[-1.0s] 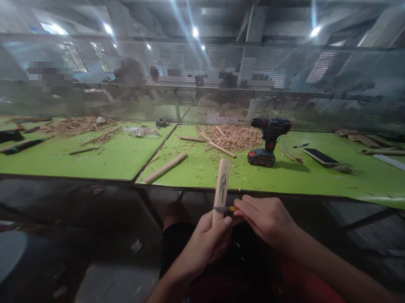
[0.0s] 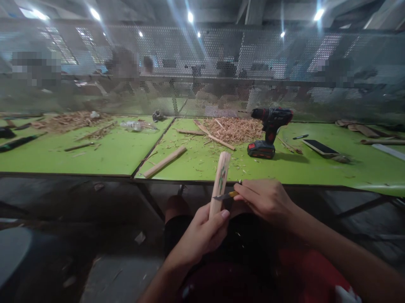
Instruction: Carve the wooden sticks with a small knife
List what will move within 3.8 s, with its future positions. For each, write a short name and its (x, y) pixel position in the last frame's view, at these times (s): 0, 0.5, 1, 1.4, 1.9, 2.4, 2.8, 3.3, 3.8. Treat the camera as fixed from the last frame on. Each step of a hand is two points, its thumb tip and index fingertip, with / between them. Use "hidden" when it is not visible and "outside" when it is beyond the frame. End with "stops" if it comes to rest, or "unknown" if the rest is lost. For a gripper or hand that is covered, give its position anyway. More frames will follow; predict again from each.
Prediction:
small yellow-handled knife: (233, 194) (233, 199) (237, 200) (248, 178) (237, 199) (236, 203) (238, 195) (236, 199) (234, 196)
right hand: (241, 190)/(237, 186) (240, 200)/(235, 197) (242, 202)/(239, 198) (251, 180)/(248, 178) (241, 200)/(239, 198) (241, 203)/(241, 201) (242, 197)/(240, 195) (242, 200)/(241, 199) (240, 197)/(239, 196)

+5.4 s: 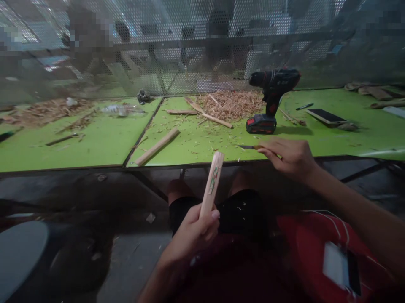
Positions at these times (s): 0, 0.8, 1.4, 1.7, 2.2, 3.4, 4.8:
wooden stick with blue-green painted side: (210, 190) (213, 193) (211, 197) (211, 200) (210, 221) (207, 197) (213, 205)
small yellow-handled knife: hidden (233, 164) (226, 176) (227, 172) (262, 136) (218, 192) (235, 173)
left hand: (220, 212)/(213, 220) (223, 213)/(215, 222) (217, 218)/(212, 225) (220, 220)/(213, 228) (215, 243)/(209, 250) (218, 214)/(211, 222) (228, 227)/(220, 234)

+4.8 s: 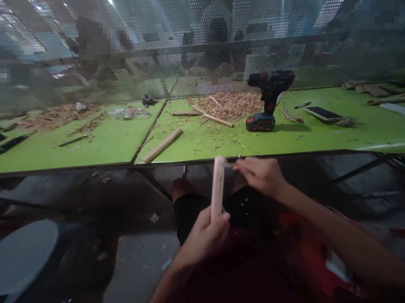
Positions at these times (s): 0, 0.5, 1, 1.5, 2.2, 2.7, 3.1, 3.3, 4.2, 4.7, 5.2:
wooden stick with blue-green painted side: (217, 195) (218, 187) (215, 185) (210, 185) (222, 195) (221, 194) (220, 208) (221, 200) (216, 195) (216, 208) (218, 200)
small yellow-handled knife: (237, 166) (227, 192) (223, 187) (219, 185) (233, 186) (232, 183) (265, 142) (266, 143) (227, 178) (273, 131) (230, 189)
left hand: (231, 213)/(224, 221) (229, 201)/(228, 206) (226, 201)/(224, 205) (222, 199)/(215, 209) (234, 212)/(226, 222) (234, 211)/(224, 221) (232, 227)/(225, 236) (230, 220)/(224, 228) (227, 211)/(218, 222) (227, 228)/(220, 236) (228, 217)/(220, 227)
right hand: (237, 168)/(236, 167) (229, 194)/(227, 192) (225, 189)/(227, 187) (221, 184)/(222, 181) (235, 188)/(232, 185) (234, 185)/(233, 182) (261, 144)/(255, 144) (263, 146)/(256, 147) (229, 180)/(230, 178) (269, 136)/(261, 136) (232, 191)/(229, 188)

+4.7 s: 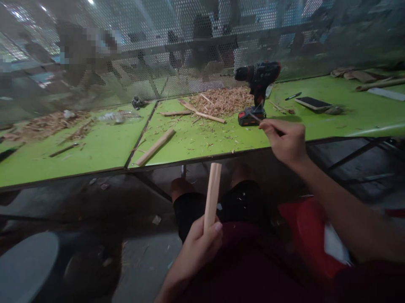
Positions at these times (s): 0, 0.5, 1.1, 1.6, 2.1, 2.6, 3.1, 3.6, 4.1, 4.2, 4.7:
wooden stick with blue-green painted side: (211, 204) (212, 196) (202, 193) (203, 196) (206, 196) (192, 206) (196, 195) (200, 185) (195, 194) (193, 196) (208, 194)
small yellow-handled knife: (261, 123) (224, 184) (215, 170) (222, 165) (218, 175) (217, 176) (216, 177) (238, 192) (244, 186) (241, 193) (244, 191)
left hand: (222, 222)/(217, 231) (222, 212)/(216, 222) (214, 208)/(209, 219) (213, 211)/(210, 221) (217, 214)/(214, 221) (204, 225)/(202, 231) (201, 207)/(202, 219) (198, 195)/(195, 201) (199, 199)/(195, 207) (197, 199)/(195, 208) (207, 204)/(204, 209)
right hand: (257, 129)/(251, 130) (225, 186)/(223, 183) (216, 169)/(216, 166) (221, 165)/(218, 164) (220, 176)/(219, 170) unknown

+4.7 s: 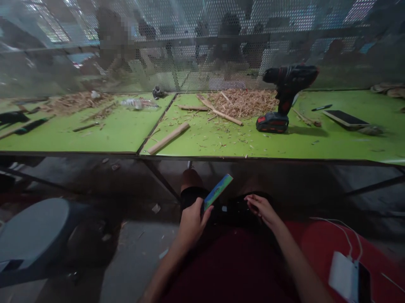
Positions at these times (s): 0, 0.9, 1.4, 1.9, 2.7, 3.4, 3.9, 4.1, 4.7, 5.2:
wooden stick with blue-green painted side: (213, 196) (225, 208) (216, 196) (209, 177) (204, 175) (208, 170) (202, 175) (207, 171) (221, 184) (205, 175)
small yellow-handled knife: (249, 200) (242, 175) (228, 183) (219, 178) (222, 139) (219, 157) (245, 125) (231, 148) (236, 154) (241, 160)
left hand: (210, 206)/(205, 211) (225, 217)/(222, 222) (220, 201)/(219, 214) (218, 186)/(216, 193) (219, 186)/(211, 196) (220, 178)/(213, 189) (217, 183)/(209, 196) (217, 176)/(212, 188) (225, 190)/(216, 201) (216, 181)/(211, 193)
right hand: (247, 199)/(246, 200) (228, 181)/(229, 182) (228, 183)/(236, 192) (219, 171)/(222, 177) (224, 132)/(222, 136) (222, 149)/(219, 153) (242, 122)/(245, 125) (230, 147)/(231, 151) unknown

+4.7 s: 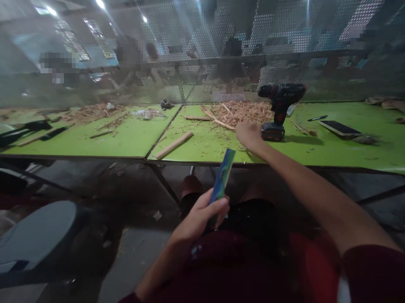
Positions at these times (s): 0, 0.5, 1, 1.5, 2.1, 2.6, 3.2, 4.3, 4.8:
wooden stick with blue-green painted side: (220, 187) (205, 179) (210, 172) (209, 180) (214, 179) (212, 184) (224, 196) (208, 190) (215, 189)
small yellow-handled knife: (235, 161) (239, 166) (221, 163) (247, 137) (226, 153) (244, 140) hidden (249, 140) (231, 167)
left hand: (222, 192)/(215, 202) (215, 184)/(210, 196) (219, 180)/(213, 191) (218, 189)/(212, 201) (222, 186)/(216, 195) (218, 192)/(213, 204) (226, 205)/(219, 214) (217, 207)/(211, 218) (221, 199)/(216, 212)

